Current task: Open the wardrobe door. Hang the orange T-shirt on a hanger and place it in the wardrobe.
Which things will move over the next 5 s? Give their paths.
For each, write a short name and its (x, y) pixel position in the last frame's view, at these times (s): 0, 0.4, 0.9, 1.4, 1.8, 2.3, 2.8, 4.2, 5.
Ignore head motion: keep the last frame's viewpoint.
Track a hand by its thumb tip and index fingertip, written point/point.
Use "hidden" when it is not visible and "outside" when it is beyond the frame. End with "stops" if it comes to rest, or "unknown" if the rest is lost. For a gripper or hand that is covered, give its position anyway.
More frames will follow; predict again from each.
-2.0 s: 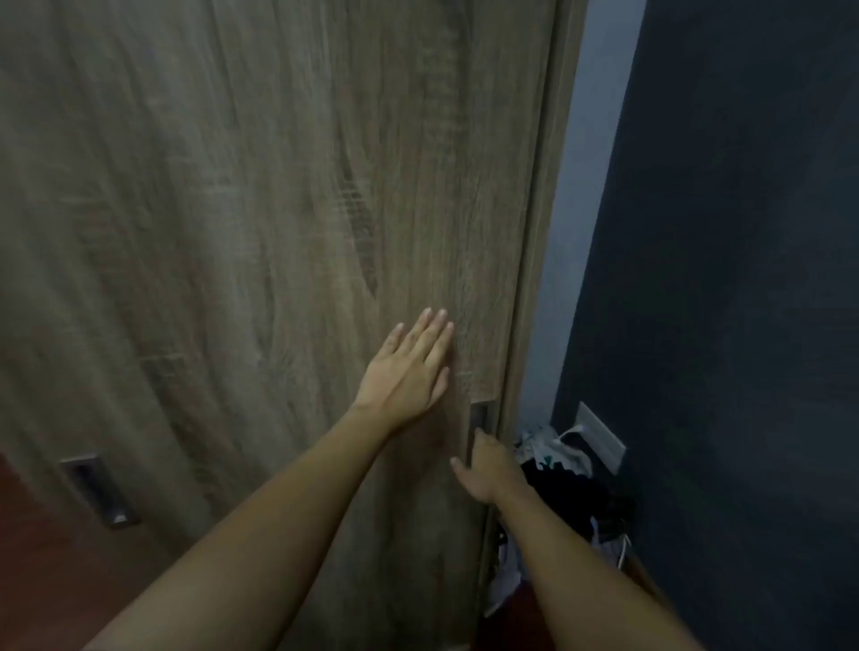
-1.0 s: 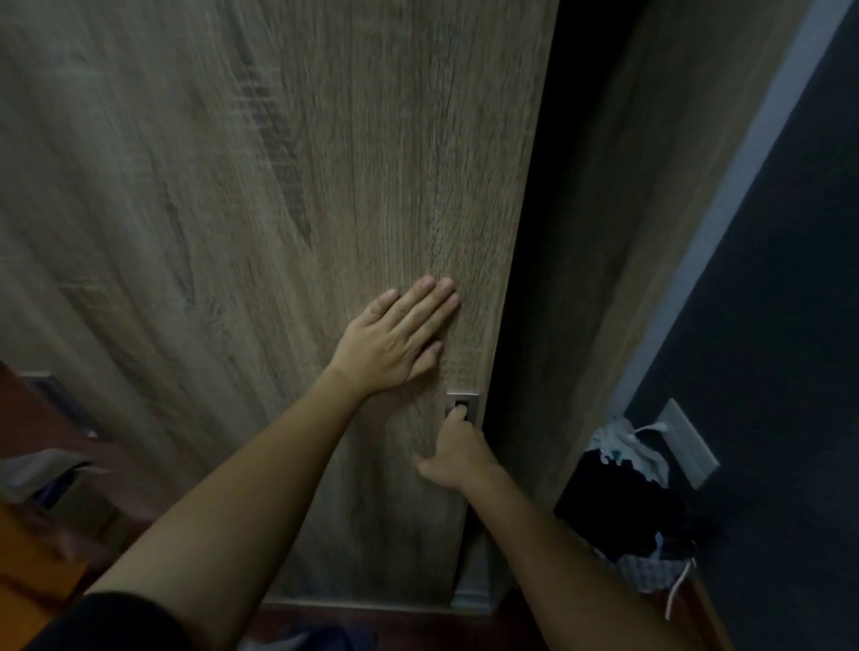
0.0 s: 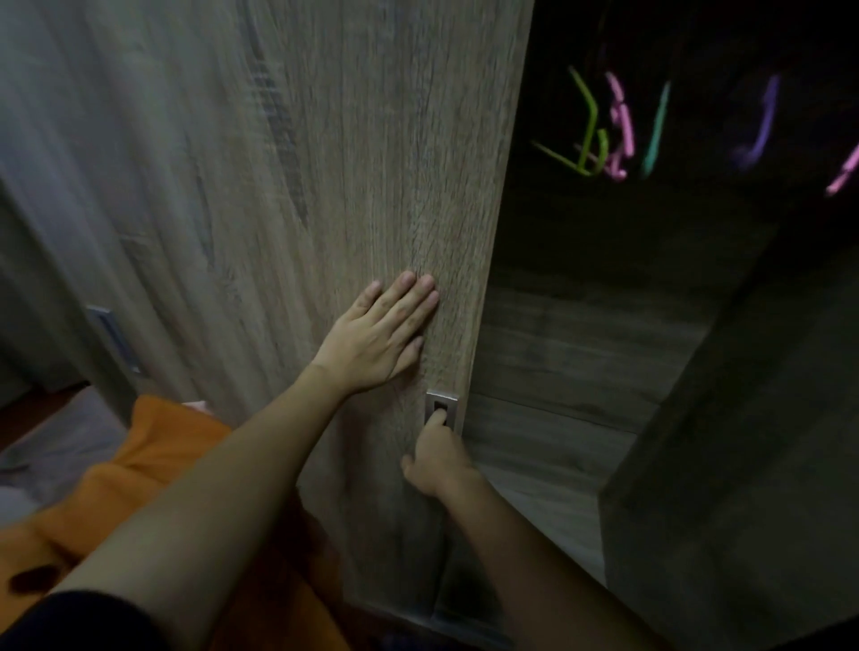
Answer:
wooden sliding wardrobe door: (282, 235) (236, 228) (211, 225) (167, 110) stops
orange T-shirt: (168, 463) (168, 463) (168, 463) (168, 463) (250, 572) (227, 538) (415, 472) (599, 424) (708, 354)
lime green hanger: (585, 134) (585, 134) (585, 134) (585, 134) (585, 134) (585, 134) (585, 134) (585, 134) (589, 71)
left hand: (423, 334)/(435, 287) (378, 324)/(382, 277) (350, 329)/(360, 272) (53, 461)/outside (31, 637)/outside (2, 549)/outside (496, 298)/(454, 285) (573, 187)/(610, 197) (605, 83)/(582, 78)
right hand: (404, 450)/(443, 405) (368, 442)/(403, 395) (346, 449)/(383, 401) (175, 411)/(199, 408) (117, 429)/(182, 393) (107, 320)/(84, 325) outside outside/(844, 191) (841, 180)/(796, 92)

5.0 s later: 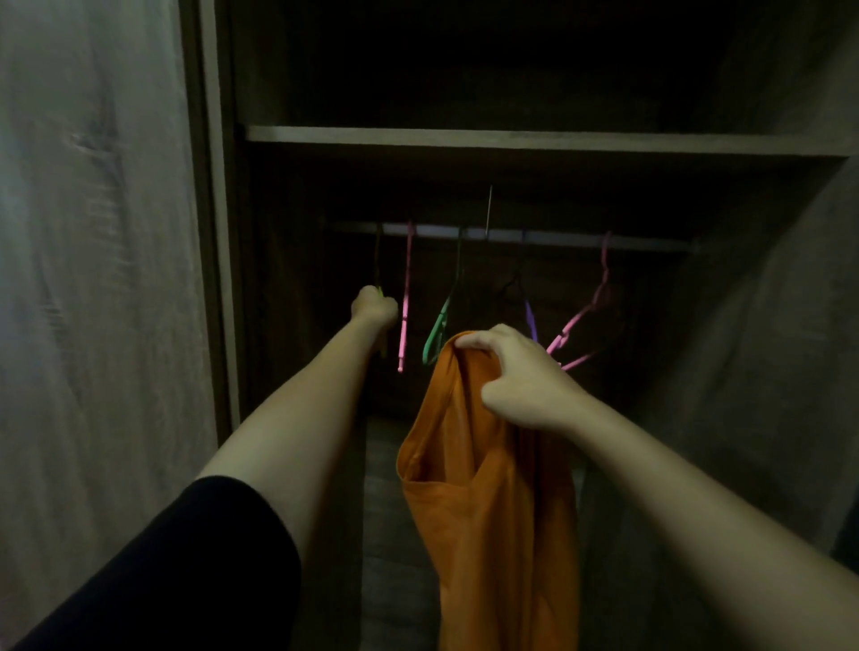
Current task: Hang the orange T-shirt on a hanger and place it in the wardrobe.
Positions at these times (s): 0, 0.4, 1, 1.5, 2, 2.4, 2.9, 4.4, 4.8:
orange T-shirt: (503, 510) (476, 539) (430, 606) (428, 611) outside outside (483, 622) outside outside
lime green hanger: (380, 298) (351, 308) (224, 455) (311, 489) (333, 452) (331, 455) (378, 427) (385, 502) (288, 443)
left hand: (393, 304)/(385, 299) (341, 310)/(337, 316) (128, 484)/(121, 478) (195, 526)/(216, 509) (323, 609)/(317, 555) (410, 602)/(426, 554) (370, 561)/(376, 598) (222, 554)/(261, 499) (150, 482)/(160, 470)
right hand: (477, 388)/(449, 333) (464, 413)/(434, 361) (437, 465)/(424, 412) (362, 475)/(336, 417) (392, 397)/(405, 406) (409, 387)/(418, 403) (465, 371)/(466, 396) (457, 472)/(456, 514) (508, 485)/(497, 480)

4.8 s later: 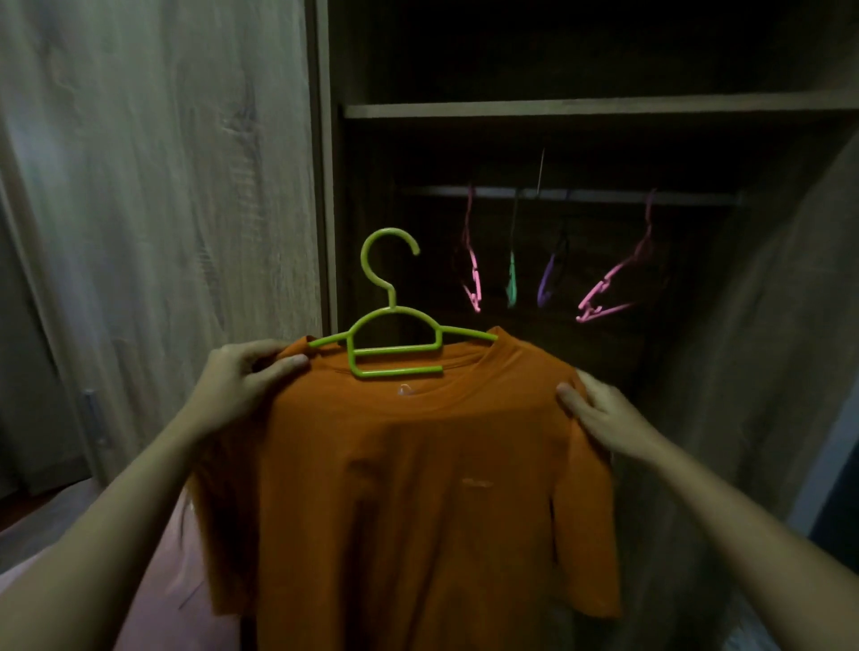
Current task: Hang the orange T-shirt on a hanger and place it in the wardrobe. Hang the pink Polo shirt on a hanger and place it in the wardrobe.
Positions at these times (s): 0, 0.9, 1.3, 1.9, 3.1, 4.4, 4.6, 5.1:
orange T-shirt: (409, 503) (344, 492) (372, 444) (422, 336) (406, 302) stops
lime green hanger: (395, 338) (373, 328) (398, 293) (430, 189) hidden hidden hidden hidden
pink polo shirt: (168, 591) (168, 591) (168, 591) (168, 591) (168, 591) outside outside (324, 491)
left hand: (307, 359)/(314, 350) (242, 359)/(248, 372) (350, 325)/(340, 337) (430, 253)/(433, 220) (136, 475)/(123, 465) (40, 370)/(56, 350) (184, 361)/(212, 314) (350, 320)/(337, 313)
right hand: (553, 376)/(544, 384) (472, 347)/(475, 334) (373, 294)/(375, 320) (405, 212)/(410, 219) (210, 418)/(215, 408) (149, 331)/(158, 342) (201, 268)/(214, 294) (425, 350)/(429, 323)

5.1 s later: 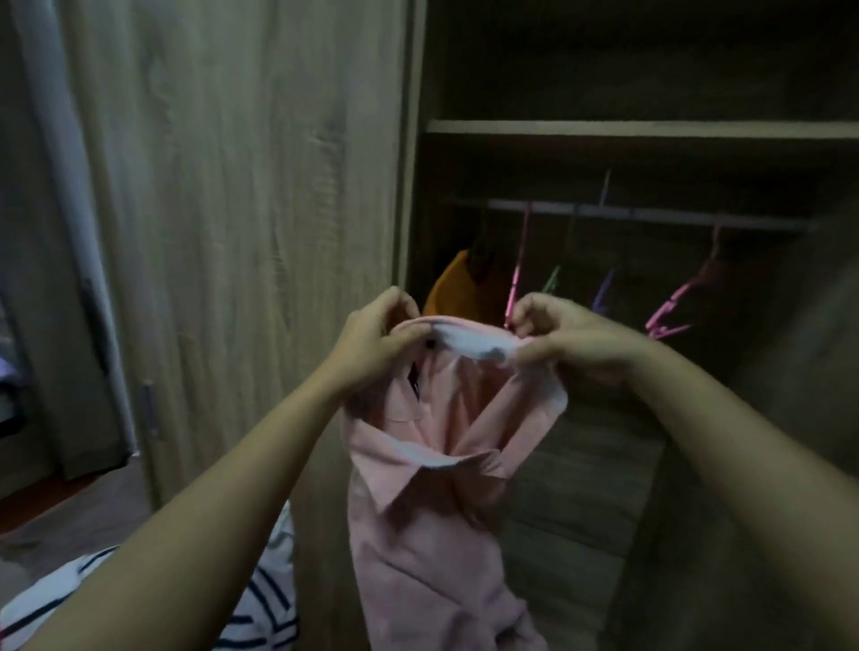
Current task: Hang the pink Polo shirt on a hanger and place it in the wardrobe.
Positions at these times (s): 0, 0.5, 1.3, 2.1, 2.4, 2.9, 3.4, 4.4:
pink polo shirt: (436, 497) (533, 507) (570, 494) (529, 481) (556, 496) (539, 496) (536, 482) (571, 444)
pink hanger: (515, 282) (515, 282) (515, 282) (515, 282) (515, 282) (515, 282) (515, 282) (514, 251)
left hand: (434, 329)/(422, 321) (445, 399)/(443, 390) (462, 360)/(471, 346) (452, 365)/(453, 352) (465, 409)/(468, 383) (459, 370)/(475, 375) (477, 358)/(483, 346) (501, 260)/(491, 268)
right hand: (513, 363)/(518, 337) (626, 368)/(601, 364) (659, 393)/(647, 385) (634, 397)/(615, 374) (644, 402)/(634, 386) (666, 393)/(632, 384) (626, 379)/(594, 369) (609, 350)/(579, 341)

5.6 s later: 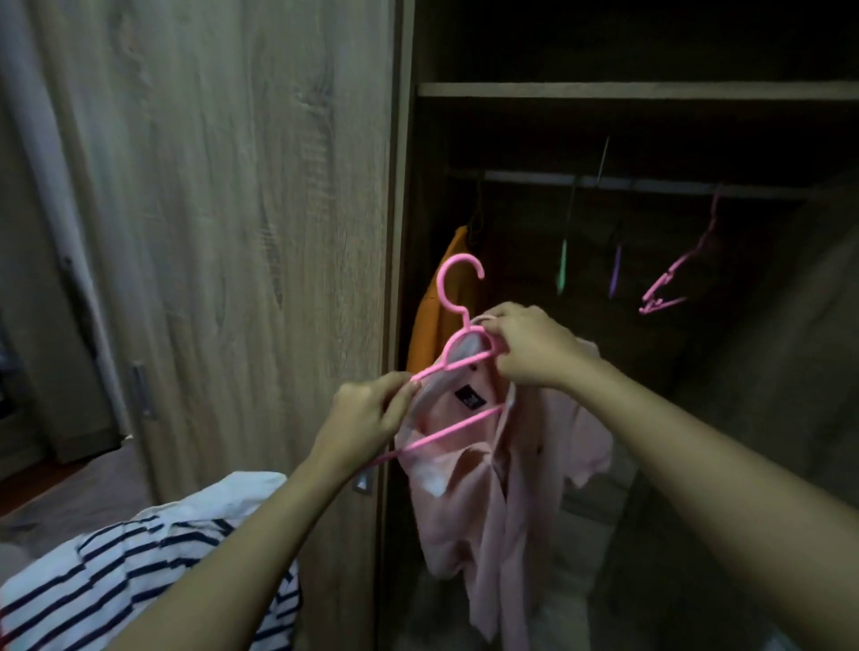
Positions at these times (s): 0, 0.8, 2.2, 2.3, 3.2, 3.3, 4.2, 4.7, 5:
pink polo shirt: (503, 477) (586, 487) (593, 470) (582, 452) (543, 436) (549, 430) (502, 425) (524, 344) (518, 335)
pink hanger: (463, 362) (573, 276) (605, 325) (577, 307) (553, 286) (567, 282) (528, 287) (530, 214) (528, 199)
left hand: (411, 381)/(415, 379) (504, 451)/(494, 402) (522, 342)/(506, 323) (500, 324)/(490, 311) (478, 306)/(483, 300) (491, 300)/(490, 293) (480, 313)/(455, 311) (517, 296)/(517, 255) (517, 269)/(524, 234)
right hand: (494, 347)/(479, 328) (586, 252)/(590, 273) (636, 303)/(636, 314) (663, 289)/(657, 300) (653, 301)/(640, 301) (637, 310)/(639, 319) (504, 267)/(499, 298) (497, 226)/(507, 219) (500, 215)/(498, 222)

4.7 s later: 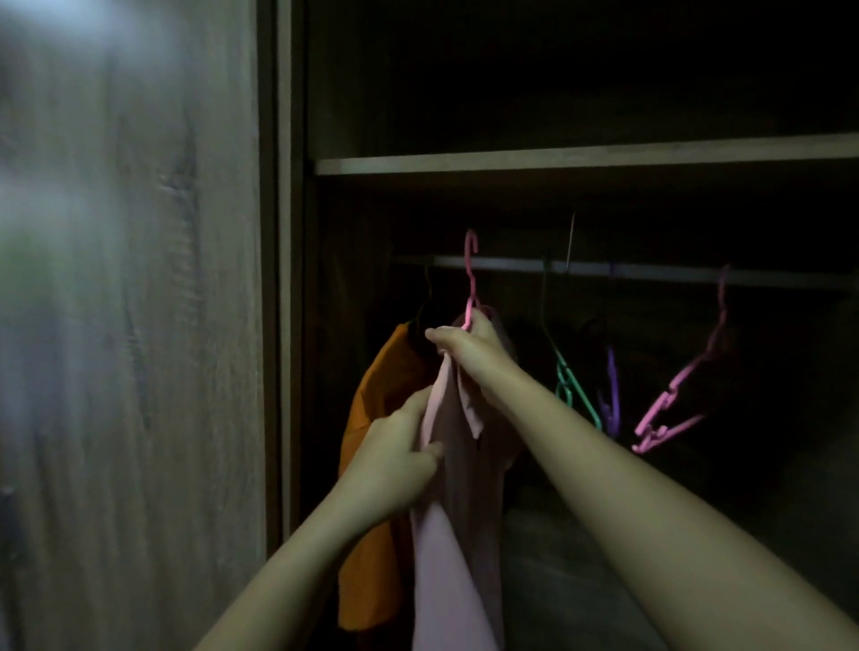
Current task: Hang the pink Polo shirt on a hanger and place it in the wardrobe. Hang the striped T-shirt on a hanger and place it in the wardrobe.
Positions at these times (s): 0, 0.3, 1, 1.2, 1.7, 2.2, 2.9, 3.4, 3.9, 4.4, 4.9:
pink polo shirt: (459, 510) (458, 487) (434, 564) stops
pink hanger: (468, 315) (472, 294) (462, 302) stops
left hand: (445, 436)/(448, 373) (457, 387)/(467, 338) (391, 419)/(382, 383) (246, 504)/(253, 466) outside outside outside outside outside (137, 590)/(146, 605) (479, 430)/(488, 402)
right hand: (430, 329)/(451, 317) (441, 312)/(442, 319) (399, 296)/(402, 268) (258, 393)/(246, 378) outside outside outside (230, 513)/(222, 503) (385, 539)/(325, 539) (580, 636)/(496, 623) (659, 575)/(569, 535)

